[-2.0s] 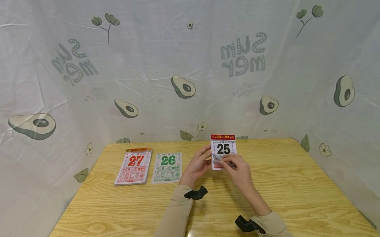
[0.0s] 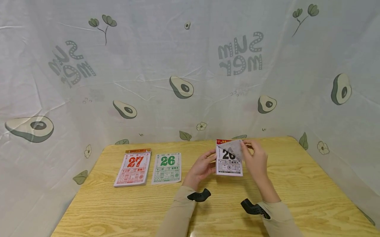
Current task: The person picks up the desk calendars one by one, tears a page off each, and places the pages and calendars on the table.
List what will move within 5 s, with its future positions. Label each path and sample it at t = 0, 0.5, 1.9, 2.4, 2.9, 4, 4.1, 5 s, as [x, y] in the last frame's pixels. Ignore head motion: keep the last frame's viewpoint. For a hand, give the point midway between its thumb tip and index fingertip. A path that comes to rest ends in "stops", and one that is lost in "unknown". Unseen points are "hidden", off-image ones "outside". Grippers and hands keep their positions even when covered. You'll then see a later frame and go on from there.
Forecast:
thin calendar page with black 25: [233, 149] [234, 144] [228, 137] stops
right hand: [245, 143] [246, 135] [239, 127] [239, 127] [240, 128] stops

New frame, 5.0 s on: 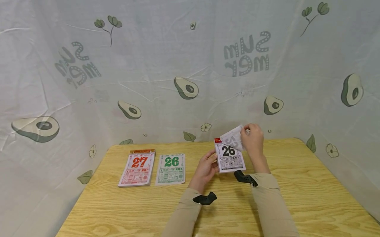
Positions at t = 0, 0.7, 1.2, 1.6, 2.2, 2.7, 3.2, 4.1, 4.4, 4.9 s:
small tear-off calendar with red header and black numerals: [229, 155] [229, 154] [219, 150] [221, 151] [222, 152] [222, 152] [221, 152] [218, 151] [216, 152] [213, 154]
thin calendar page with black 25: [234, 138] [234, 137] [240, 133] [240, 132] [241, 131] [242, 131] [245, 132] [247, 136] [246, 137] [244, 140]
left hand: [222, 151] [221, 151] [214, 149] [214, 149] [215, 150] [215, 150] [214, 150] [211, 148] [209, 148] [207, 149]
right hand: [248, 129] [248, 129] [256, 126] [255, 124] [257, 123] [259, 123] [262, 124] [260, 129] [258, 131] [256, 135]

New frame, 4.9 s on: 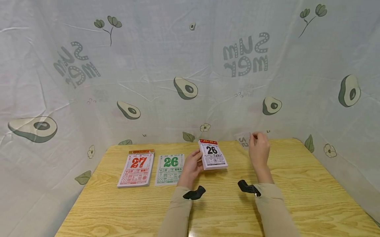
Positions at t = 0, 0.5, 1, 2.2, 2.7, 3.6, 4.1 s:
small tear-off calendar with red header and black numerals: [213, 154] [209, 156] [207, 157] [204, 160] stops
thin calendar page with black 25: [243, 140] [240, 144] [236, 146] [227, 153] [224, 158] [228, 161] [227, 162]
left hand: [206, 149] [204, 151] [201, 152] [196, 152] [193, 152] [191, 152] [190, 152]
right hand: [255, 135] [251, 138] [245, 141] [234, 152] [228, 161] [226, 169] [225, 172]

